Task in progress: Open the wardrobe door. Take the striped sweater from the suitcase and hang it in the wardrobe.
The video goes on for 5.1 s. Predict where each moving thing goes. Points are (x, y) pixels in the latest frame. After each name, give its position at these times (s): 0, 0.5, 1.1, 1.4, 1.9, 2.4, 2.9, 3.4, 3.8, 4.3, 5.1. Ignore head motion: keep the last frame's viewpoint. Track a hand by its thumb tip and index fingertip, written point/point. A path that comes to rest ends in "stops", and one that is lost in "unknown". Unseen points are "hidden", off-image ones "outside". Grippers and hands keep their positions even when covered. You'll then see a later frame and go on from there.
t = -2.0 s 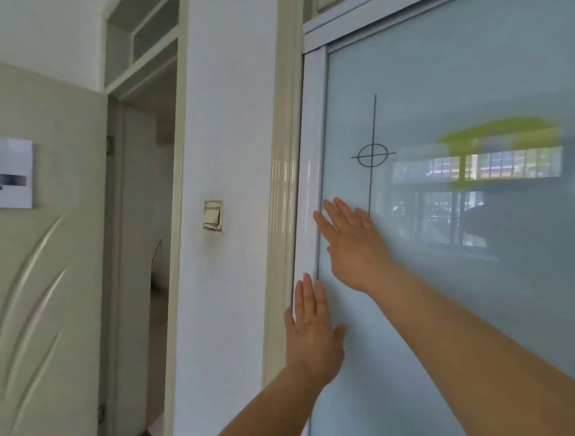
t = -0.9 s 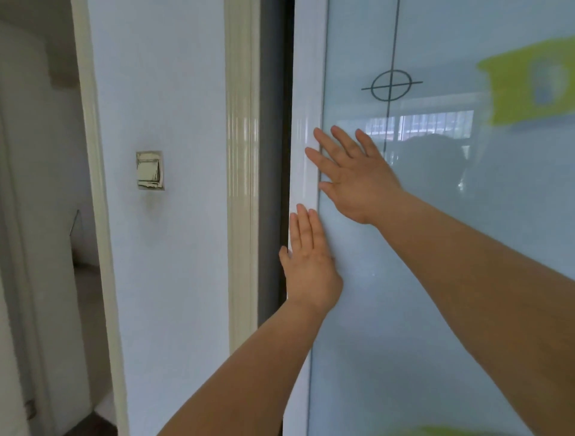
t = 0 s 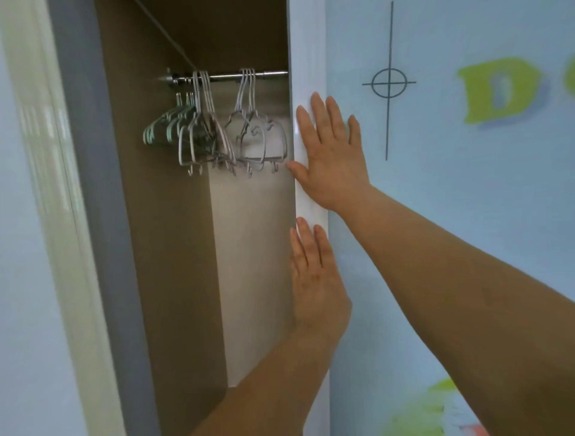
light blue sliding wardrobe door: (440, 234) (563, 225) outside outside outside outside outside hidden hidden hidden hidden
left hand: (332, 284)/(315, 231) (416, 280)/(408, 226) (522, 294)/(517, 228) (551, 294)/(549, 236) outside outside (444, 331)/(431, 331) outside unknown
right hand: (289, 157)/(302, 103) (396, 154)/(413, 100) (516, 151)/(540, 96) (551, 150)/outside outside outside (464, 251)/(457, 269) outside outside unknown

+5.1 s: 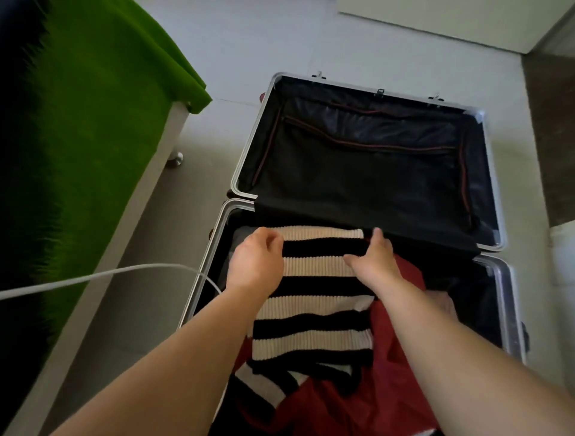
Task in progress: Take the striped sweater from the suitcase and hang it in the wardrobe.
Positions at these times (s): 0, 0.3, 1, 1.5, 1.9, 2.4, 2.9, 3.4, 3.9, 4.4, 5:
right hand: (345, 252)/(376, 228) (341, 247)/(339, 241) unknown

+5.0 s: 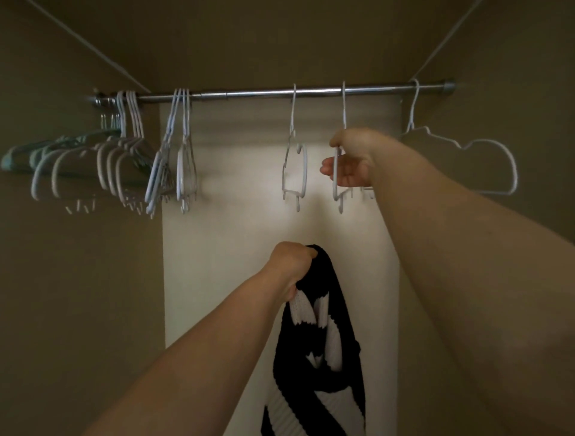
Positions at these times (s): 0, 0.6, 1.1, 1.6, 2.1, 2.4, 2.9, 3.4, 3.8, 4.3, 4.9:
black and white striped sweater: (316, 355) (283, 375) outside outside outside outside outside outside outside outside outside
white wire hanger: (343, 160) (355, 179) (364, 327) (348, 366) (256, 380) (282, 341) (321, 347) (274, 347) (258, 322) (195, 303) (171, 313)
left hand: (313, 255)/(311, 255) (293, 263)/(292, 267) (270, 302)/(269, 304) (197, 330)/(201, 332) (249, 315)/(251, 325) (140, 370)/(150, 342) (187, 306)/(195, 295) (251, 324)/(250, 326) (235, 293)/(235, 292) (173, 281)/(176, 281) (104, 318)/(112, 311)
right hand: (331, 145)/(328, 157) (347, 187)/(345, 180) (349, 275)/(346, 296) (316, 332)/(338, 353) (232, 349)/(233, 349) (283, 306)/(280, 312) (314, 312)/(312, 314) (271, 297)/(271, 294) (242, 364)/(242, 382) (257, 390)/(255, 393) (312, 317)/(312, 321)

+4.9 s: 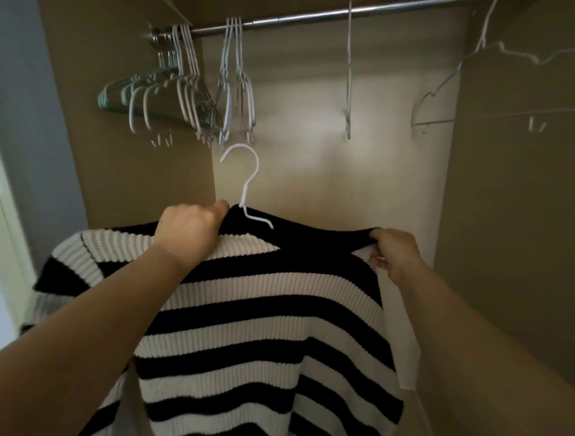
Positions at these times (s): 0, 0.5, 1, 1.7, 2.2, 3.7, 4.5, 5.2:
black and white striped sweater: (247, 328) (277, 324) (258, 337) (262, 333) (274, 326) (309, 325) (322, 331) (297, 330)
white wire hanger: (247, 229) (249, 223) (261, 241) (255, 233) (253, 233) (310, 225) (321, 223) (293, 214)
left hand: (200, 229)/(206, 223) (228, 217)/(232, 211) (243, 235)/(250, 231) (237, 224)/(238, 220) (234, 223)/(240, 223) (247, 237)/(248, 241) (271, 225)/(277, 226) (238, 216)/(239, 219)
right hand: (366, 237)/(367, 239) (349, 210)/(352, 228) (340, 253)/(343, 259) (312, 206)/(310, 213) (360, 221)/(376, 239) (338, 216)/(356, 234) (348, 218)/(361, 239) (364, 240)/(378, 252)

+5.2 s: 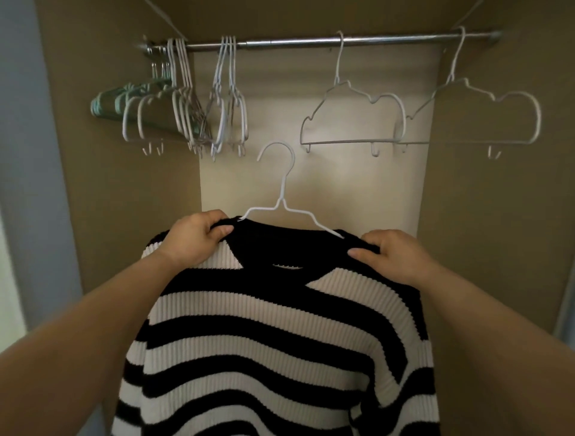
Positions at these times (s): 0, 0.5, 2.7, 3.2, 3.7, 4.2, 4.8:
black and white striped sweater: (283, 337) (325, 364) (406, 172) (403, 189) (395, 210) (394, 233) hidden
white wire hanger: (282, 225) (284, 257) (401, 83) (404, 96) (405, 96) (395, 97) hidden
left hand: (228, 225)/(228, 228) (273, 246)/(268, 252) (379, 100)/(390, 89) (368, 118)/(382, 102) (333, 132)/(343, 114) (231, 258)/(228, 248) outside
right hand: (348, 250)/(361, 262) (352, 294)/(346, 292) (403, 87)/(403, 90) (402, 99)/(406, 110) (396, 33)/(387, 47) (286, 233)/(284, 250) outside

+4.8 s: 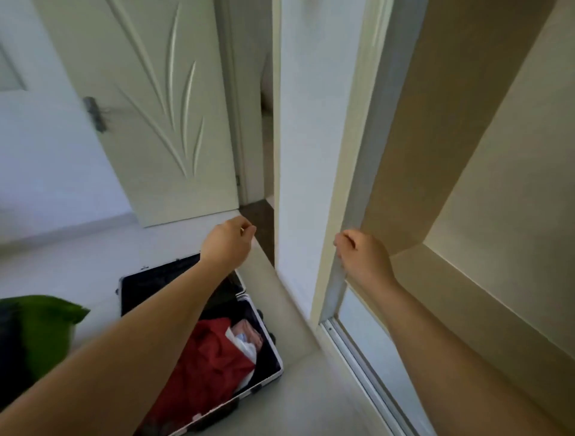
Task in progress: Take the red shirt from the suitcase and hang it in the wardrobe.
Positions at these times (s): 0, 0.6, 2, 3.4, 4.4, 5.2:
red shirt: (202, 370) (202, 370) (156, 308) (57, 154) (62, 128) (90, 140)
left hand: (251, 223)/(250, 230) (112, 264)/(113, 269) (159, 309)/(158, 305) (63, 157)/(63, 166) (68, 157)/(57, 123) (74, 113)/(82, 120)
right hand: (339, 234)/(339, 250) (174, 255)/(174, 263) (155, 283)/(146, 283) (72, 70)/(56, 68) (94, 73)/(84, 71) (135, 90)/(132, 91)

